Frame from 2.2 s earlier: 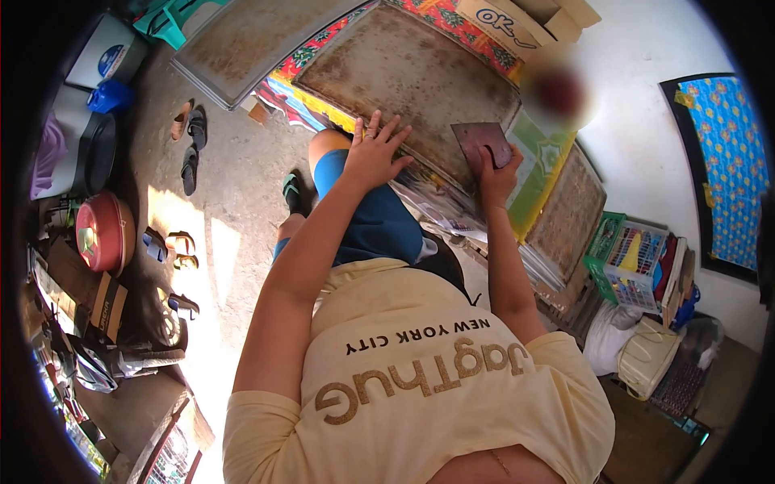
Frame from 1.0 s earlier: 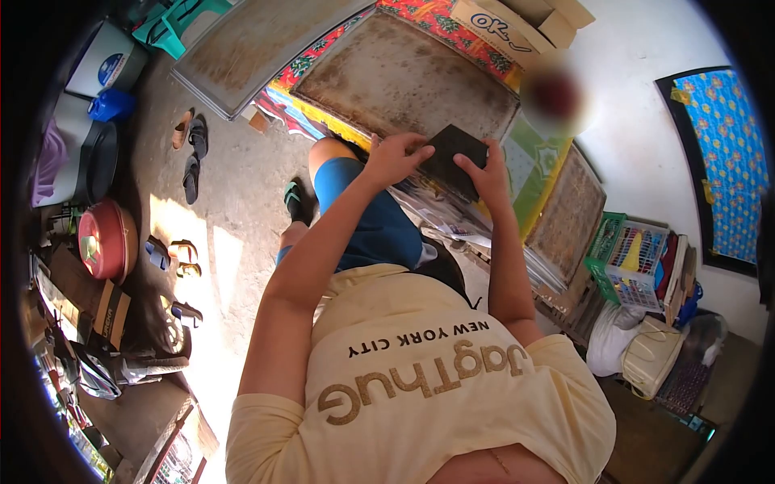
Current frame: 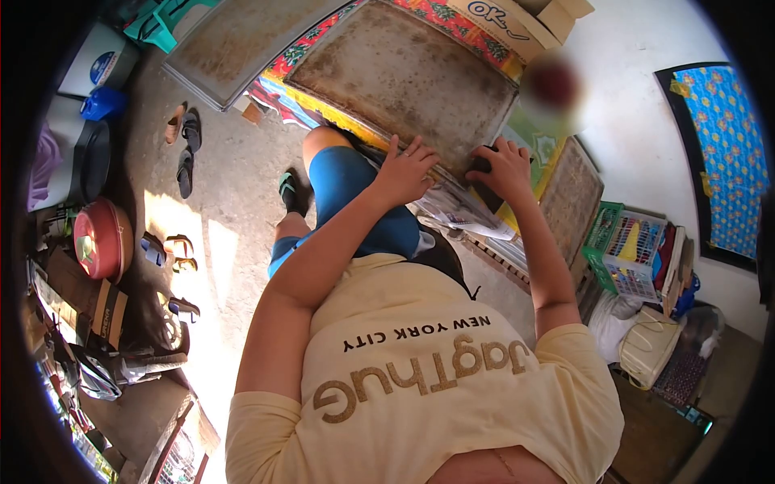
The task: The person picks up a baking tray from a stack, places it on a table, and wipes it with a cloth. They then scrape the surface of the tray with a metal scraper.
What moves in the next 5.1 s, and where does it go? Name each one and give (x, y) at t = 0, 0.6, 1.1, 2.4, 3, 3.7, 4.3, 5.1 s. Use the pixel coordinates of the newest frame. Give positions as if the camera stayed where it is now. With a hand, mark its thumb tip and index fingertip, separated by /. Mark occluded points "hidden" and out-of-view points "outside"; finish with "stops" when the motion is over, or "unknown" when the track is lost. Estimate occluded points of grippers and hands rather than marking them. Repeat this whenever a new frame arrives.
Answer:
flat metal scraper: (487, 178) (487, 182) (487, 189) (460, 151) (456, 144) (466, 152) (466, 154) (468, 157)
left hand: (429, 182)/(436, 159) (427, 179)/(436, 160) (427, 178)/(435, 160) (443, 155)/(437, 155) (453, 157)/(450, 154) (459, 164)/(449, 161) stops
right hand: (473, 176)/(478, 156) (475, 182)/(479, 162) (474, 186)/(481, 166) (488, 158)/(479, 158) (495, 147)/(504, 142) (503, 151)/(507, 140) stops

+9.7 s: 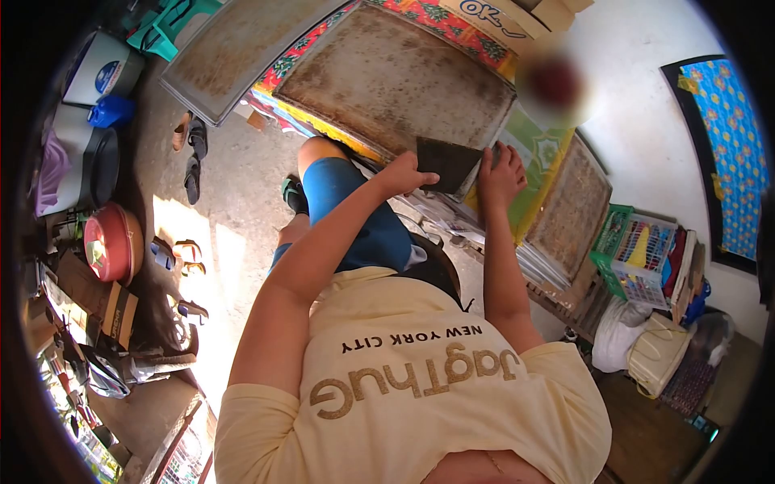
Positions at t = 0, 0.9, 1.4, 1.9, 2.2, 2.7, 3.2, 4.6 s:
flat metal scraper: (447, 163) (437, 162) (443, 170) (440, 164) (443, 165) (450, 165) (446, 162) (443, 203)
left hand: (437, 179)/(431, 180) (433, 176)/(420, 180) (439, 185)/(422, 191) (437, 181)/(426, 185) (441, 182)/(426, 189) (443, 180)/(428, 184) (441, 179)/(424, 181) (416, 206)/(433, 194)

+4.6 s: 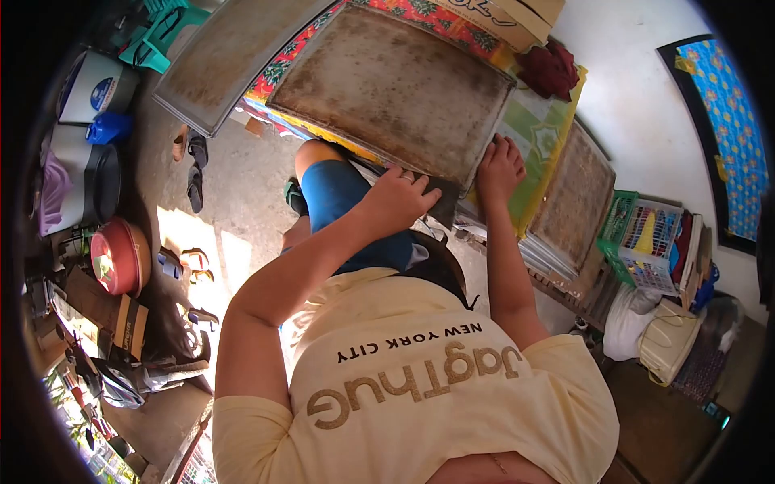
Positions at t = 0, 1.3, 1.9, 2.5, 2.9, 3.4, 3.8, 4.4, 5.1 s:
flat metal scraper: (441, 200) (443, 194) (441, 193) (442, 181) (442, 192) (444, 180) (440, 192) (442, 194) (447, 194)
left hand: (414, 204)/(430, 191) (417, 203)/(421, 199) (415, 198)/(420, 195) (418, 193)/(424, 187) (422, 196)/(424, 193) (420, 186)/(425, 181) (416, 195)/(428, 184) (424, 197)/(424, 193) (422, 199)/(423, 197)

